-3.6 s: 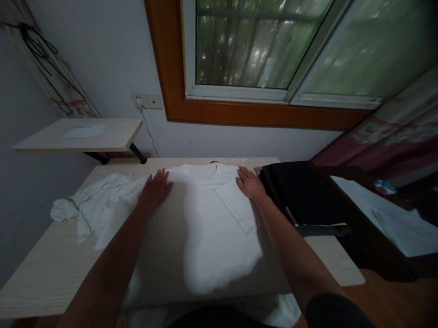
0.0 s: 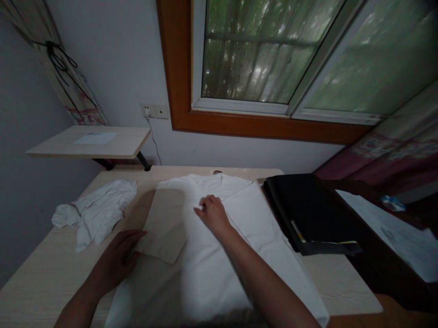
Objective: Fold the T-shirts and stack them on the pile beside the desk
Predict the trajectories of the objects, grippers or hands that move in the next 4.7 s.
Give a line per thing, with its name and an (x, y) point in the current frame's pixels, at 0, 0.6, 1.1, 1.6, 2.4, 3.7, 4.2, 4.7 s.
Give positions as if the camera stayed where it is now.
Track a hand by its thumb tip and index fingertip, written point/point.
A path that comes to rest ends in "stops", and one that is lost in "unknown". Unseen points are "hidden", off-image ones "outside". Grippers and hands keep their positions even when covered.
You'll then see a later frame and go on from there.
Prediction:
left hand: (135, 251)/(144, 234) (134, 249)/(142, 238) (135, 249)/(143, 238) (135, 252)/(145, 244) (137, 253)/(144, 248) (172, 189)/(170, 178) (181, 202)/(180, 191) (180, 194)/(178, 185)
right hand: (196, 210)/(200, 207) (195, 211)/(195, 198) (179, 237)/(179, 239) (183, 240)/(187, 236) (203, 207)/(198, 207) (204, 211)/(199, 206) (208, 205)/(204, 197) (236, 189)/(236, 183)

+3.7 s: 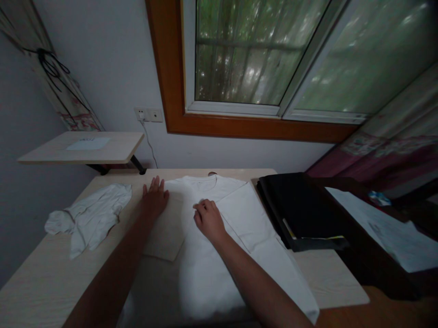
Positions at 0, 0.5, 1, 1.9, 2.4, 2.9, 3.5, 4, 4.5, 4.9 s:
white T-shirt being folded: (200, 255) (199, 255) (199, 254) (200, 237) (199, 236) (199, 240) (199, 229) (200, 211) stops
left hand: (166, 191)/(165, 181) (176, 204)/(175, 194) (175, 196)/(172, 187) (176, 185)/(172, 176) (175, 184)/(172, 175) (170, 213)/(173, 202) (167, 215)/(169, 200) (170, 195)/(170, 185) (163, 203)/(163, 191) (154, 222)/(155, 206)
right hand: (198, 213)/(193, 208) (202, 206)/(197, 199) (230, 190)/(230, 184) (225, 181)/(227, 174) (229, 184)/(228, 177) (242, 217)/(239, 204) (239, 210)/(236, 198) (232, 191)/(231, 182) (237, 194)/(236, 185) (244, 208)/(242, 197)

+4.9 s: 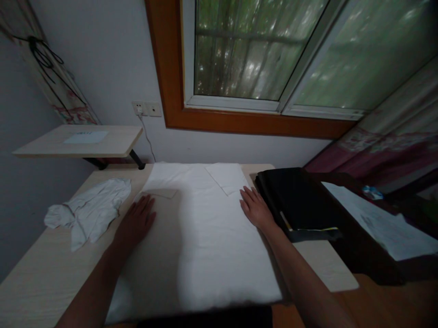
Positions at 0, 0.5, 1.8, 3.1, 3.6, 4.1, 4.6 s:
white T-shirt being folded: (198, 207) (198, 200) (197, 195) (195, 196) (193, 198) stops
left hand: (154, 215)/(155, 200) (155, 204)/(156, 192) (160, 205)/(161, 194) (150, 218)/(154, 205) (186, 212)/(190, 199) (158, 222)/(159, 207) (149, 220)/(148, 207)
right hand: (242, 201)/(241, 191) (239, 193)/(239, 184) (235, 192)/(234, 184) (243, 201)/(243, 193) (199, 210)/(201, 197) (244, 212)/(245, 201) (248, 213)/(248, 202)

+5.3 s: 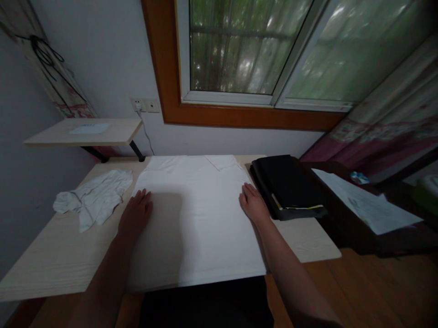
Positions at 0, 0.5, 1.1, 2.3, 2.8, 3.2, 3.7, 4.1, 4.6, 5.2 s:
white T-shirt being folded: (194, 186) (194, 186) (194, 186) (193, 191) (194, 191) (193, 192) (194, 197) (194, 205) stops
left hand: (150, 204)/(151, 194) (148, 204)/(150, 195) (141, 205)/(144, 200) (141, 216)/(143, 209) (163, 189)/(165, 183) (162, 188)/(164, 183) (159, 199)/(161, 191) (157, 215)/(159, 203) (160, 196)/(160, 183) (161, 196)/(162, 186)
right hand: (243, 195)/(241, 186) (244, 195)/(242, 187) (246, 194)/(244, 191) (247, 203)/(245, 197) (224, 183)/(223, 179) (226, 184)/(225, 181) (230, 195)/(227, 189) (234, 208)/(230, 200) (227, 188)/(226, 179) (228, 185)/(226, 181)

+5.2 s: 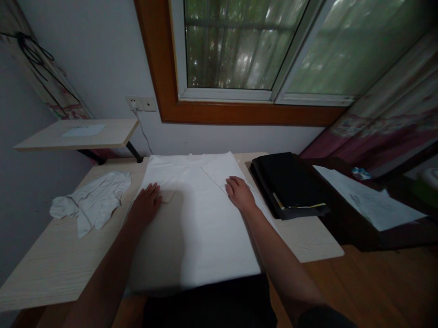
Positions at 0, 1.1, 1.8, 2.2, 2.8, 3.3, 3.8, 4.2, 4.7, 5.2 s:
white T-shirt being folded: (192, 210) (194, 221) (194, 220) (194, 220) (194, 220) (194, 220) (194, 220) (194, 218) (192, 214) (186, 214)
left hand: (160, 198)/(161, 188) (159, 209)/(161, 196) (160, 209)/(161, 196) (160, 209)/(162, 197) (160, 209)/(162, 197) (160, 209)/(162, 196) (160, 210)/(162, 198) (159, 209)/(163, 197) (175, 194)/(180, 192) unknown
right hand: (229, 185)/(226, 180) (233, 195)/(231, 189) (234, 196)/(231, 189) (234, 196)/(231, 187) (234, 196)/(230, 189) (234, 196)/(231, 188) (239, 193)/(236, 186) (247, 189)/(248, 181) (240, 185)/(238, 175) (217, 199)/(213, 189)

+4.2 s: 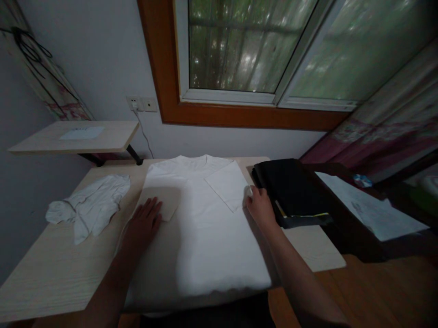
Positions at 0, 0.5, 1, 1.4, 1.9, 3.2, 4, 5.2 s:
white T-shirt being folded: (194, 225) (192, 222) (187, 221) (187, 222) (184, 225) (166, 233) (164, 232) (179, 226)
left hand: (159, 217)/(163, 203) (176, 202)/(180, 199) unknown
right hand: (249, 197)/(250, 188) (242, 193)/(240, 182) (219, 208)/(215, 197) (221, 209)/(221, 209) (188, 198)/(189, 197) (145, 212)/(142, 208) (136, 220)/(132, 218) (213, 202)/(210, 193)

